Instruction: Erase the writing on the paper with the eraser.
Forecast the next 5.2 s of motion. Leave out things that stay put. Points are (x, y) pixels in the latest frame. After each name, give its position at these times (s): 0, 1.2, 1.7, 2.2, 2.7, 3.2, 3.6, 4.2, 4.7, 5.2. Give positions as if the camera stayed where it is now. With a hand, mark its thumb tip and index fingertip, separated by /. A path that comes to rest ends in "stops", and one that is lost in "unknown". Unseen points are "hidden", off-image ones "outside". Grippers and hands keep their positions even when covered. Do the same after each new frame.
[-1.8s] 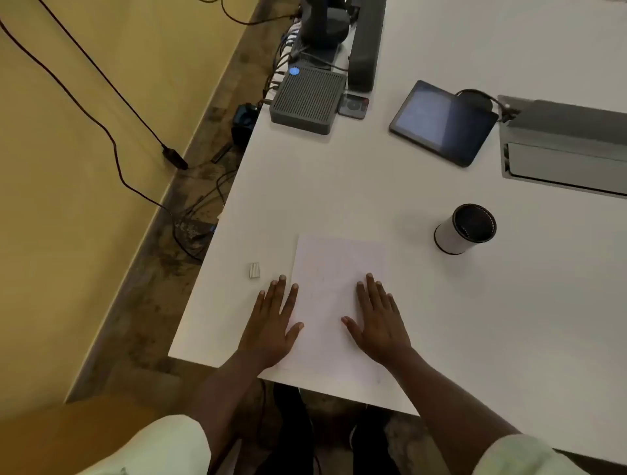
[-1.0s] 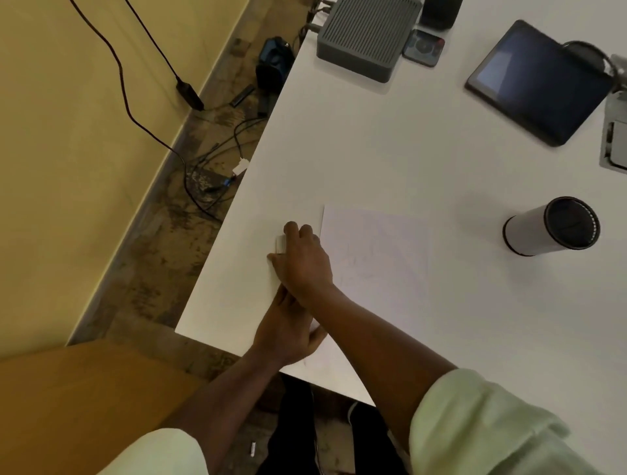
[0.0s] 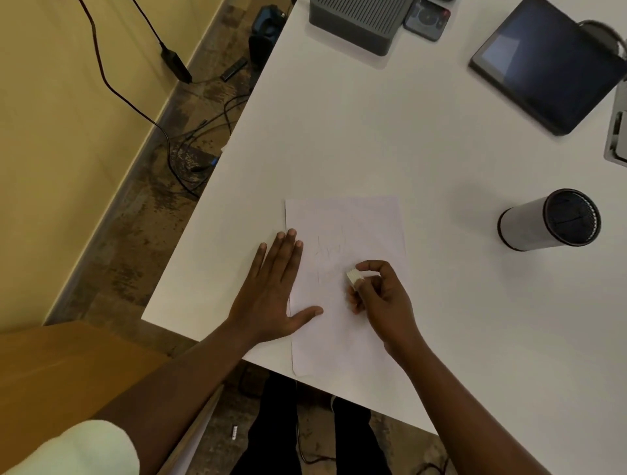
small white eraser: (355, 278) (325, 293) (346, 271) (329, 275) (314, 292) (356, 273) (342, 279) (329, 273) (345, 274) (332, 280)
left hand: (320, 304)/(294, 241) (325, 313)/(294, 241) stops
right hand: (360, 281)/(357, 269) (320, 298)/(330, 294) (333, 281)/(343, 277) (323, 280)/(332, 276) (317, 292)/(326, 286) (351, 278)/(364, 276) (334, 287)/(344, 281) (322, 276)/(332, 271) (339, 277)/(350, 273) (324, 283)/(336, 279)

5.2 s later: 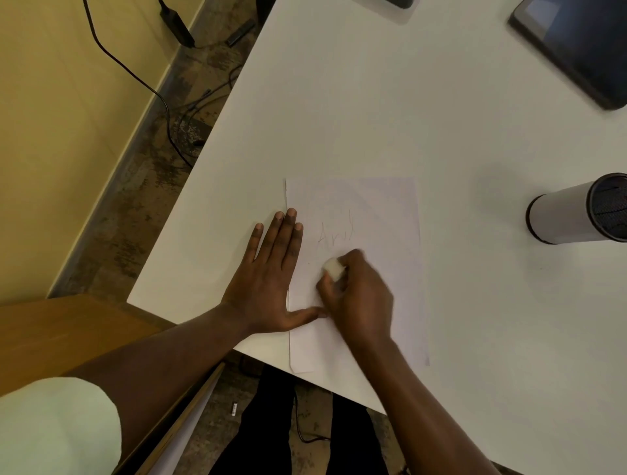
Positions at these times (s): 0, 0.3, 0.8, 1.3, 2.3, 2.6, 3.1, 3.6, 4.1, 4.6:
small white eraser: (334, 268) (368, 249) (344, 273) (367, 248) (327, 241) (323, 256) (332, 223) (336, 247) (334, 218) (330, 230)
left hand: (325, 305)/(295, 224) (327, 306)/(295, 223) (327, 307)/(295, 224) (327, 307)/(295, 224) (316, 282)/(295, 223) stops
right hand: (325, 271)/(339, 267) (351, 256)/(365, 253) (336, 280)/(350, 274) (357, 252)/(369, 249) (326, 242)/(333, 232) (320, 264)/(325, 255) (330, 233)/(333, 222) (339, 254)/(334, 242) (337, 224)/(334, 210) (329, 243)/(328, 229)

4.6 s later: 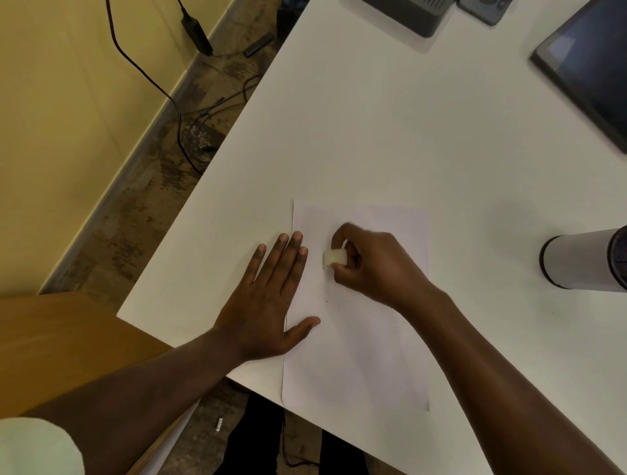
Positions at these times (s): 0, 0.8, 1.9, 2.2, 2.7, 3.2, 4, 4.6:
small white eraser: (335, 258) (342, 279) (375, 265) (377, 265) (334, 277) (349, 264) (341, 244) (365, 252)
right hand: (333, 270)/(333, 256) (332, 283)/(349, 283) (362, 271)/(379, 272) (369, 269)/(385, 270) (339, 277)/(352, 268) (344, 268)/(354, 258) (340, 254)/(343, 241) (364, 264)/(371, 255)

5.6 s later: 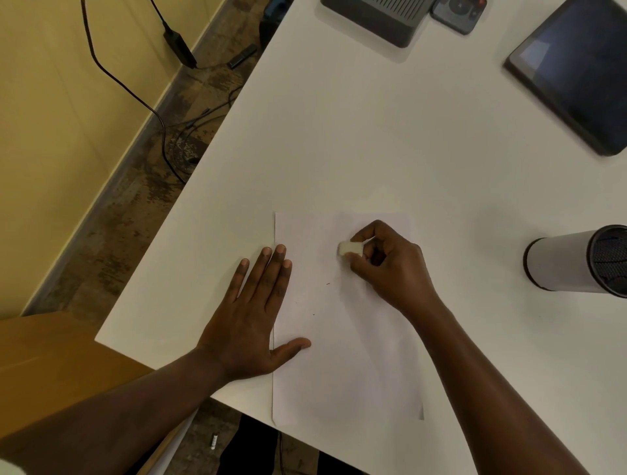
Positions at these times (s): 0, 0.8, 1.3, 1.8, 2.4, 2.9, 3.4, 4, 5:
small white eraser: (350, 250) (352, 272) (360, 269) (346, 283) (314, 288) (344, 267) (357, 273) (358, 281) (345, 304)
right hand: (351, 259)/(355, 249) (347, 284)/(354, 271) (350, 277)/(363, 268) (341, 286)/(356, 277) (305, 291)/(318, 281) (326, 275)/(341, 266) (353, 276)/(357, 276) (353, 288)/(359, 274) (337, 311)/(354, 307)

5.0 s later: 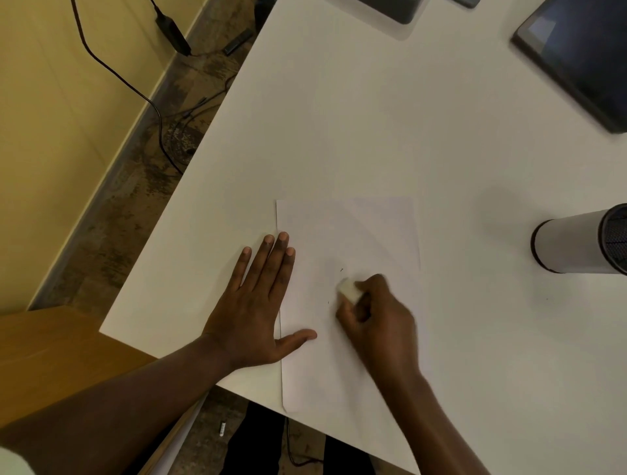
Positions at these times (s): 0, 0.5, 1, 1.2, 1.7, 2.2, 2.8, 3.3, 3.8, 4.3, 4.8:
small white eraser: (350, 291) (350, 294) (364, 264) (342, 277) (366, 231) (351, 269) (344, 295) (355, 263) (378, 282) (385, 294) (380, 294)
right hand: (341, 297)/(358, 293) (329, 305)/(347, 299) (352, 268)/(367, 264) (334, 285)/(350, 275) (352, 236)/(366, 233) (342, 275)/(358, 268) (337, 302)/(353, 293) (346, 267)/(360, 266) (380, 282)/(374, 276) (381, 293)/(375, 298) (380, 294)/(365, 295)

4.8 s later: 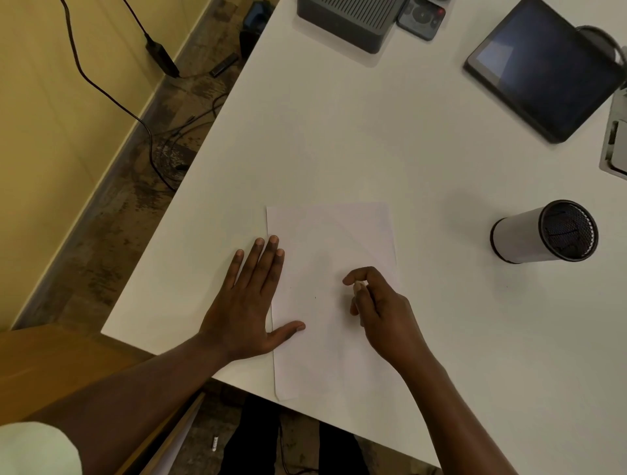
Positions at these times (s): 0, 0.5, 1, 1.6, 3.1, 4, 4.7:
small white eraser: (361, 285) (362, 286) (363, 283) (357, 285) (375, 292) (326, 252) (345, 259)
right hand: (361, 285)/(347, 286) (362, 286)/(353, 284) (364, 283)/(352, 284) (345, 293)/(358, 275) (363, 285)/(378, 291) (323, 259)/(329, 252) (339, 274)/(347, 265)

